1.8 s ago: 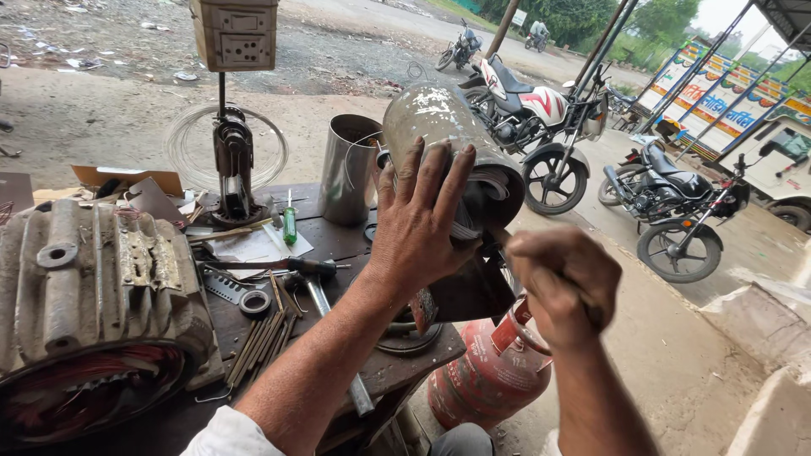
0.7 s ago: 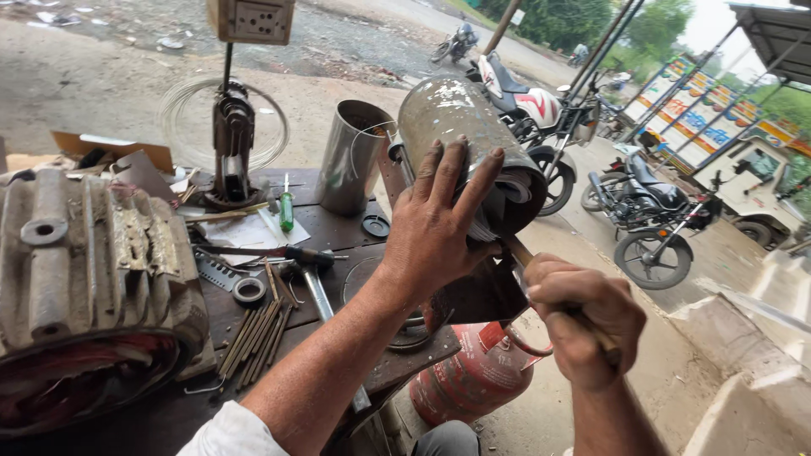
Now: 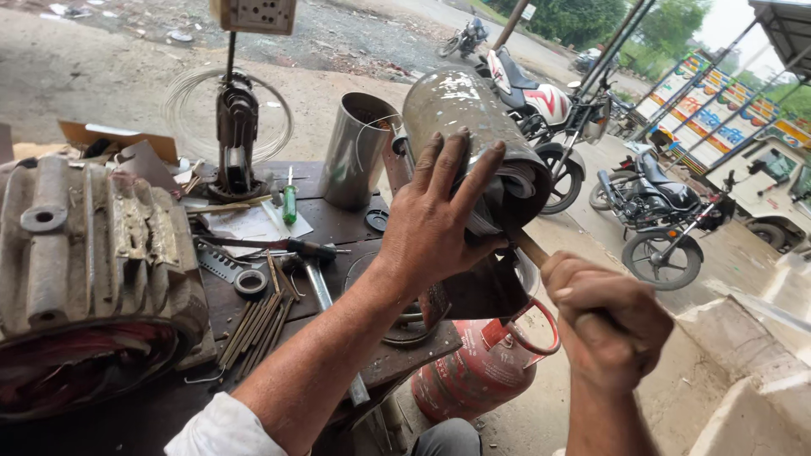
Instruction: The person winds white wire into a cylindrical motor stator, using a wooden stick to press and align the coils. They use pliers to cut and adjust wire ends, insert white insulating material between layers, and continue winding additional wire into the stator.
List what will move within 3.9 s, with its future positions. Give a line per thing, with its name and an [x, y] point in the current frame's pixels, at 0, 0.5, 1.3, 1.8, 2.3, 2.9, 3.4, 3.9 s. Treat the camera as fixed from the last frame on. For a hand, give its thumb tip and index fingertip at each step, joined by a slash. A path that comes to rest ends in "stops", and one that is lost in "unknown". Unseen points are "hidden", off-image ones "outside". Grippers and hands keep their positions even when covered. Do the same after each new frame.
cylindrical grey motor stator: [474, 137] [477, 137] [477, 133] [476, 133] [474, 141] [492, 142] [494, 146] [506, 146]
flat wooden stick: [532, 251] [536, 243] [531, 238] [516, 239] [545, 245] [554, 252] [561, 245] [572, 249]
left hand: [501, 249]/[498, 144] [504, 250]/[500, 145] [506, 245]/[498, 142] [501, 245]/[495, 145] [506, 251]/[495, 148] [508, 240]/[491, 135] [466, 218]/[464, 130] [511, 255]/[507, 142]
right hand: [577, 321]/[572, 300] [589, 296]/[573, 272] [620, 303]/[594, 279] [536, 291]/[528, 272] [622, 292]/[599, 278] [630, 305]/[600, 282] [638, 308]/[609, 287] [655, 318]/[616, 285]

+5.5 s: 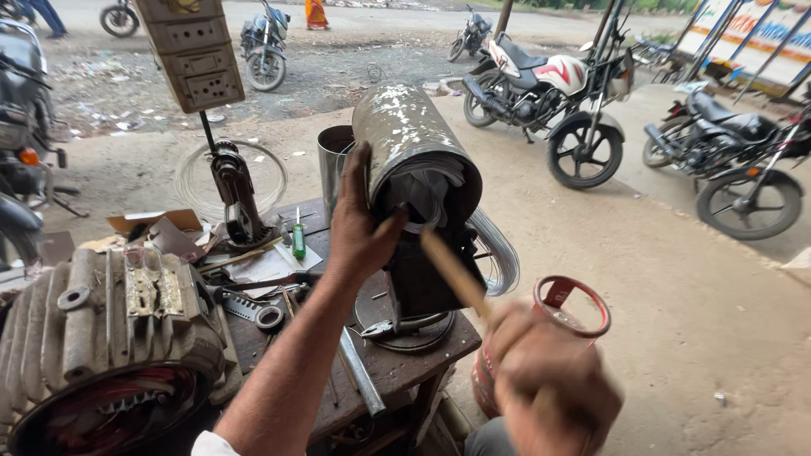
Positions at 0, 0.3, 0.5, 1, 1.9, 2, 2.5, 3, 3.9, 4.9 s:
cylindrical grey motor stator: [416, 155] [418, 157] [419, 162] [406, 181] [399, 168] [396, 167] [394, 166] [397, 162] [397, 156] [405, 151]
flat wooden stick: [454, 272] [408, 365] [375, 412] [354, 324] [345, 333] stops
left hand: [401, 211]/[361, 140] [393, 206]/[370, 128] [394, 205]/[376, 127] [399, 216]/[346, 134] [376, 266]/[394, 192] [380, 271]/[400, 189] [385, 257]/[401, 189] [373, 220]/[379, 195] [389, 250]/[383, 192] [386, 225]/[371, 144]
right hand: [526, 402]/[500, 378] outside outside [299, 351]/[308, 321] [409, 250]/[410, 237] [410, 244]/[413, 237] [404, 244]/[409, 239] [394, 226]/[393, 233] [401, 232]/[406, 231] [407, 218]/[456, 159]

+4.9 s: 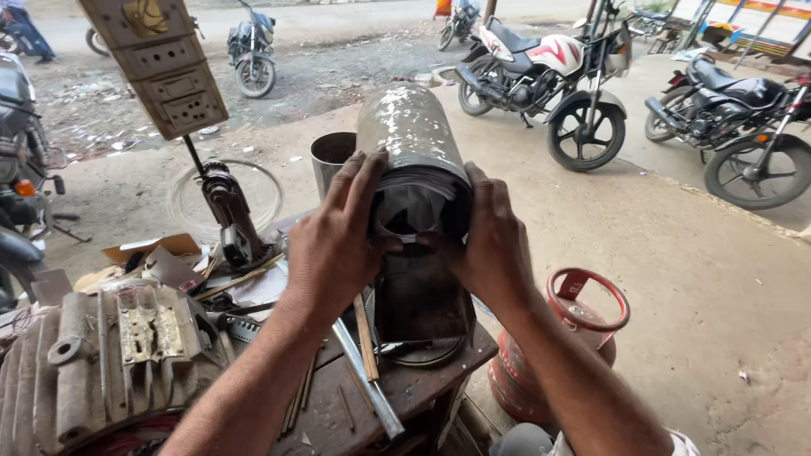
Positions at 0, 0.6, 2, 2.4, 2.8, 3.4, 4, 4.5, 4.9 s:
cylindrical grey motor stator: [413, 158] [416, 178] [437, 198] [439, 202] [433, 185] [429, 180] [431, 178] [430, 172] [425, 169]
dark-handled pliers: [403, 347] [403, 347] [403, 347] [409, 364] [423, 350] [600, 333] [509, 238] [515, 244] [534, 312]
left hand: [398, 242]/[374, 154] [402, 322]/[328, 237] [410, 291]/[408, 265] [409, 307]/[401, 273] [464, 302]/[453, 228] [442, 314]/[437, 269] [447, 281]/[466, 182] [444, 267]/[474, 161] [429, 249]/[460, 151]
right hand: [421, 232]/[472, 162] [477, 244]/[489, 215] [432, 444]/[434, 406] [395, 376]/[404, 333] [400, 362]/[423, 339] [560, 365]/[568, 333] [548, 290]/[553, 280] [547, 291]/[555, 282] [566, 366]/[577, 350]

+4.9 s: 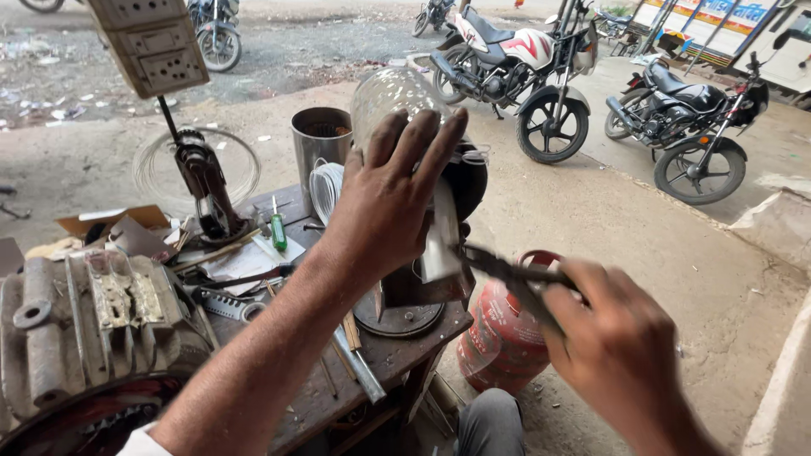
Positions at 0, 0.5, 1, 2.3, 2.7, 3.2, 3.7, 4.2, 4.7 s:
cylindrical grey motor stator: [416, 137] [424, 164] [433, 193] [406, 147] [404, 147] [401, 144] [406, 142] [410, 146] [404, 141]
dark-handled pliers: [509, 275] [489, 422] [420, 358] [441, 198] [437, 198] [446, 216] [454, 227] [474, 247] [469, 266]
white insulating paper strip: [441, 234] [448, 351] [355, 340] stops
left hand: [420, 211]/[458, 113] [421, 219]/[444, 115] [414, 216]/[428, 145] [373, 199]/[428, 94] [370, 202]/[429, 99] [412, 231]/[423, 122] [423, 224]/[433, 119] [410, 256]/[434, 126] [410, 260]/[432, 127]
right hand: [542, 312]/[551, 298] [499, 449]/[507, 433] [425, 391]/[432, 372] [466, 236]/[484, 226] [471, 237]/[480, 231] [467, 241]/[480, 228] [467, 259]/[489, 242] [488, 288]/[508, 268] [482, 307]/[498, 283]

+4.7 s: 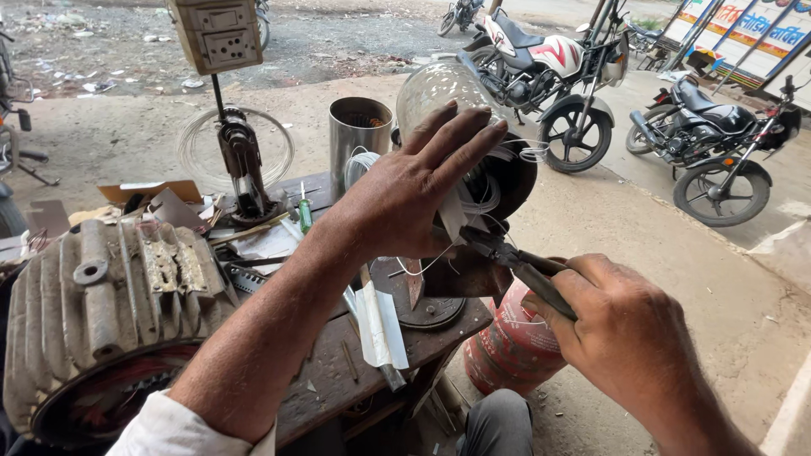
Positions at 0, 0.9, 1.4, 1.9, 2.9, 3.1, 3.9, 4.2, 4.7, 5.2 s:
cylindrical grey motor stator: [464, 134] [483, 142] [482, 143] [481, 143] [482, 178] [482, 178] [476, 135] [472, 131] [477, 133] [481, 138]
dark-handled pliers: [517, 262] [524, 263] [528, 275] [533, 300] [446, 376] [459, 342] [455, 320] stops
white insulating paper strip: [454, 215] [458, 221] [467, 224] [467, 235] [397, 327] stops
left hand: [454, 252]/[499, 121] [439, 232]/[497, 125] [436, 204]/[477, 102] [437, 204]/[470, 103] [340, 255]/[312, 208] [335, 271]/[326, 241] [465, 229]/[480, 179] [465, 217]/[472, 163] [463, 215]/[456, 169] [460, 218]/[456, 172]
right hand: [528, 303]/[545, 281] [554, 301]/[564, 275] [549, 314]/[570, 285] [578, 335]/[575, 321] [450, 391]/[447, 399] [455, 361]/[459, 364] [510, 223]/[495, 197] [496, 218]/[490, 198] [505, 204]/[493, 196] [501, 207]/[493, 199]

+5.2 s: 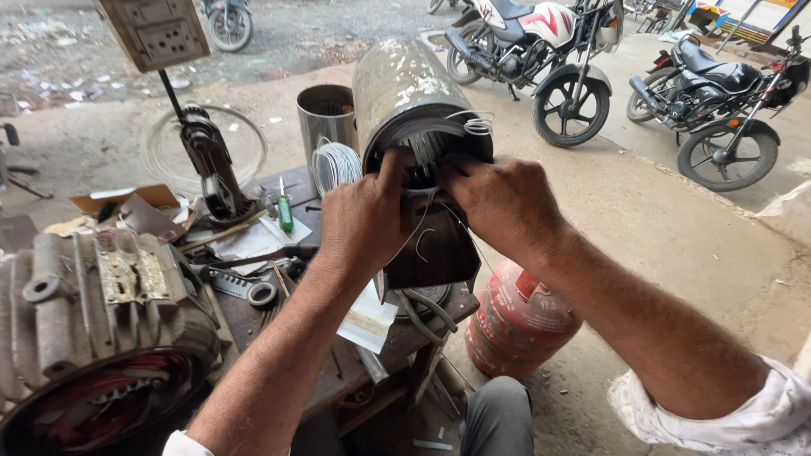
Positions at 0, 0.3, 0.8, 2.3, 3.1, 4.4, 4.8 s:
left hand: [417, 203]/[406, 154] [420, 208]/[412, 146] [422, 204]/[409, 158] [391, 186]/[408, 153] [410, 270]/[415, 253] [406, 236]/[388, 172] [407, 237]/[389, 171]
right hand: [459, 188]/[450, 180] [454, 195]/[443, 170] [449, 209]/[441, 168] [396, 335]/[412, 337] [450, 261]/[459, 247] [445, 232]/[448, 235] [439, 240]/[437, 234]

